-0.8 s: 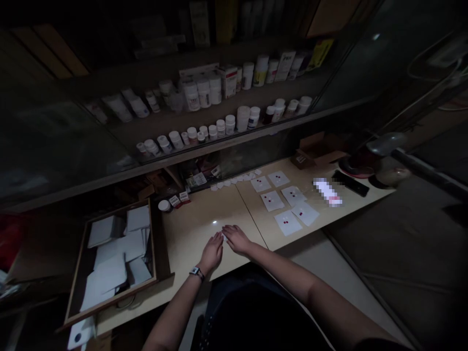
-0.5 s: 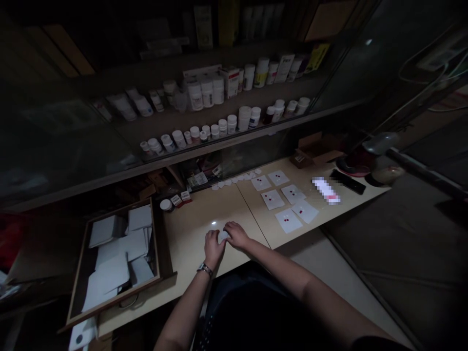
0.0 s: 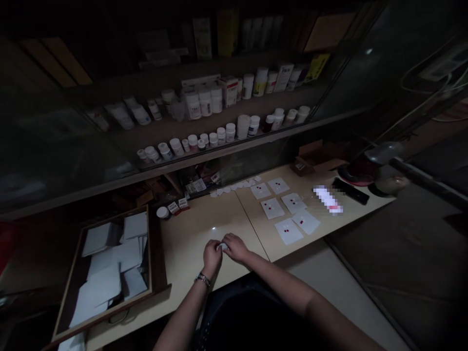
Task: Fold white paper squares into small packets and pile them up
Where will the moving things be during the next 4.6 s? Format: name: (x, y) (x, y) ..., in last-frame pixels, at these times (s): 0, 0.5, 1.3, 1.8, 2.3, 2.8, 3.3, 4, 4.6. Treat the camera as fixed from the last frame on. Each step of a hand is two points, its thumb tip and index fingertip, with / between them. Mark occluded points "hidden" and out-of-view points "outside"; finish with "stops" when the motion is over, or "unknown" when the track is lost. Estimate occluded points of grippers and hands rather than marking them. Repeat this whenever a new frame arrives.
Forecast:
small folded white paper packet: (223, 246) (265, 186) (264, 176) stops
white paper square with red pills: (260, 190) (260, 190) (260, 190) (260, 191) (252, 196) (246, 203) (230, 229) (226, 235) (229, 236)
left hand: (220, 247)/(223, 246) (239, 229)/(237, 228) (242, 242)/(240, 242) (230, 249)/(228, 249) (222, 256)/(221, 255) (213, 256)/(213, 255) (228, 254)/(230, 240) (231, 253)/(232, 244) (230, 255)/(233, 244)
right hand: (224, 250)/(222, 245) (263, 188)/(262, 188) (267, 178)/(267, 175) (265, 190)/(268, 186) (254, 201)/(257, 190) (246, 209)/(247, 204) (232, 237)/(232, 228) (231, 238)/(228, 229) (237, 240)/(231, 234)

